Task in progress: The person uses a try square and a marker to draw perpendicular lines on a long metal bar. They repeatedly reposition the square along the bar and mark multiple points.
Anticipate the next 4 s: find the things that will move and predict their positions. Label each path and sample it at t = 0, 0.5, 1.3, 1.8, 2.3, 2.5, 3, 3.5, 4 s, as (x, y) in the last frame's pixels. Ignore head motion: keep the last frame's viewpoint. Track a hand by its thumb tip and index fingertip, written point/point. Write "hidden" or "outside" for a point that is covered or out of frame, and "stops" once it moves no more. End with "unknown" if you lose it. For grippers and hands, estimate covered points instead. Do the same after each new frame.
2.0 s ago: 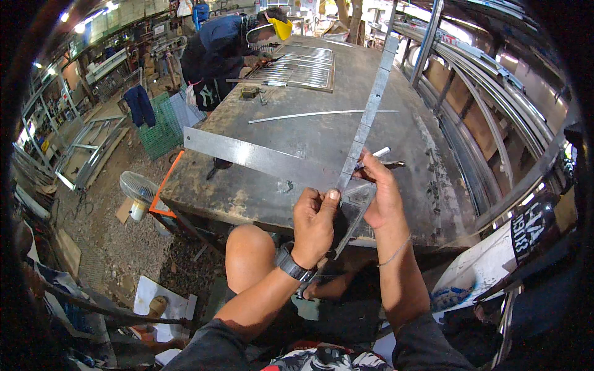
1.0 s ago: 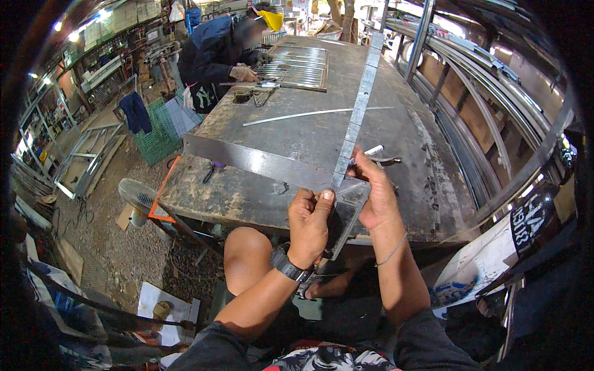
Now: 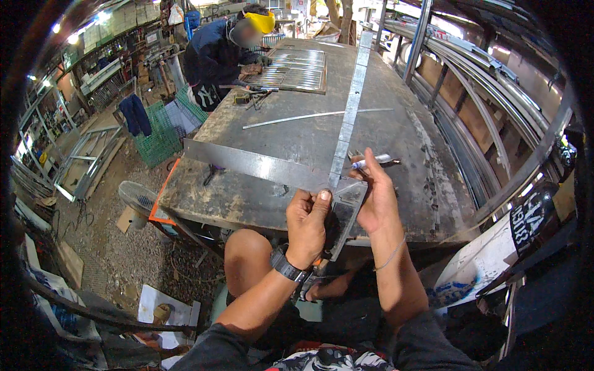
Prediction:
steel try square: (279, 171) (278, 173) (313, 147) (297, 156) (285, 161) (288, 162) (287, 161) (285, 163) (285, 167)
marked flat metal bar: (343, 143) (341, 145) (354, 148) (355, 154) (344, 158) (338, 164) (340, 170) (336, 172) (338, 176)
white marker pen: (371, 161) (374, 206) (394, 188) (397, 192) (388, 199) (387, 202) (388, 202) (383, 202) (383, 209)
left hand: (326, 190)/(325, 198) (327, 191)/(327, 197) (337, 198)/(340, 195) (339, 183)/(345, 186) (333, 183)/(333, 185) (329, 184)/(331, 185) (332, 187)/(329, 195) (329, 189)/(329, 187) (330, 190)/(326, 198)
right hand: (372, 152)/(359, 161) (353, 186)/(354, 183) (356, 165)/(372, 161) (356, 171)/(371, 167) (364, 169)/(364, 172) (362, 171)/(362, 173) (364, 171)/(364, 173) (361, 171)/(360, 173) (365, 177)/(361, 179)

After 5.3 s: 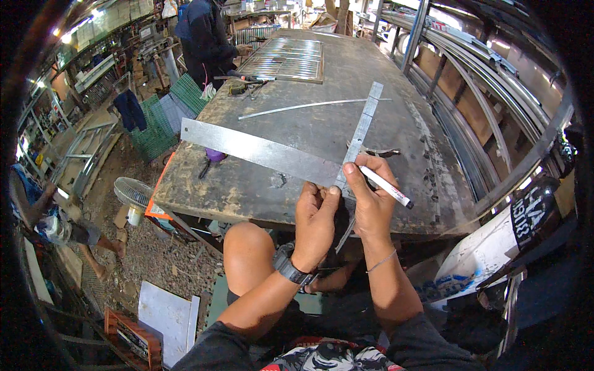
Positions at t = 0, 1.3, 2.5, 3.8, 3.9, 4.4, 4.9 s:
steel try square: (285, 159) (294, 164) (287, 162) (287, 168) (288, 169) (295, 151) (308, 145)
marked flat metal bar: (346, 165) (350, 170) (354, 175) (343, 174) (341, 174) (344, 177) (352, 178)
white marker pen: (382, 184) (384, 167) (385, 166) (377, 211) (377, 209) (393, 191) (408, 178)
left hand: (338, 188)/(335, 186) (337, 191)/(332, 195) (340, 195)/(333, 195) (336, 189)/(327, 200) (335, 188)/(326, 200) (336, 193)/(336, 200) (344, 197)/(341, 205)
right hand: (349, 166)/(354, 163) (375, 159)/(366, 160) (372, 161)/(355, 161) (354, 189)/(358, 183) (355, 184)/(357, 182) (366, 165)/(370, 164) (371, 152)/(385, 157)

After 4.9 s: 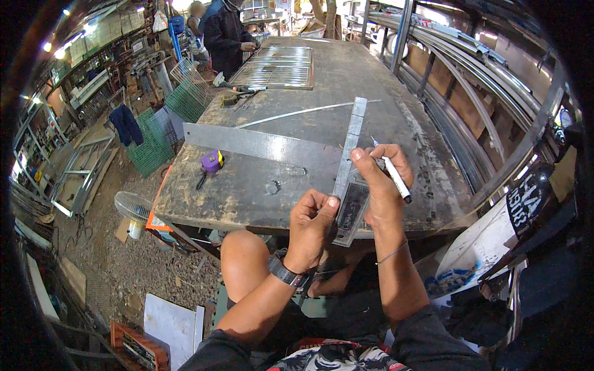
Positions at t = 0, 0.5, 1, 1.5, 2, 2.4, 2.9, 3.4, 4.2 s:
steel try square: (295, 151) (277, 166) (280, 165) (281, 168) (283, 170) stops
marked flat metal bar: (341, 180) (332, 169) (330, 177) (329, 180) (329, 181) (329, 181) (328, 182) (334, 184) (338, 188)
white marker pen: (394, 176) (378, 191) (381, 195) (380, 196) (381, 194) (382, 196) (382, 199) (377, 162) (373, 164)
left hand: (335, 199)/(333, 207) (330, 181)/(329, 173) (327, 187)/(322, 195) (327, 190)/(326, 193) (328, 193)/(326, 189) (327, 193)/(326, 190) (325, 194)/(323, 194) (332, 197)/(328, 199) (335, 201)/(331, 204)
right hand: (357, 153)/(371, 157) (346, 167)/(357, 173) (352, 166)/(359, 174) (352, 168)/(360, 176) (354, 167)/(360, 175) (354, 167)/(361, 175) (362, 169)/(360, 174) (379, 152)/(360, 158) (361, 158)/(350, 161)

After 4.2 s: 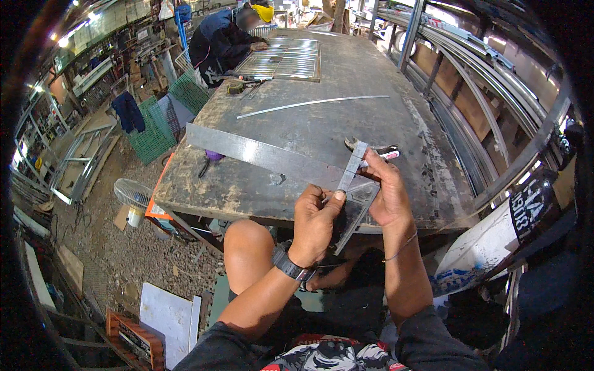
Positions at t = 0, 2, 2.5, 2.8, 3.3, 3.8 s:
steel try square: (288, 163) (288, 176) (348, 138) (332, 179) (324, 184) (324, 184)
marked flat metal bar: (345, 181) (330, 185) (274, 200) (236, 196) (211, 199) (201, 214)
white marker pen: (382, 158) (368, 223) (395, 208) (353, 217) (372, 177) (370, 174)
left hand: (342, 194)/(338, 196) (327, 190)/(326, 194) (266, 188)/(265, 186) (214, 198)/(235, 180) (183, 196)/(212, 189) (154, 203)/(176, 189)
right hand: (370, 151)/(359, 154) (349, 202)/(354, 193) (379, 187)/(393, 176) (345, 214)/(345, 204) (364, 176)/(367, 161) (366, 174)/(366, 159)

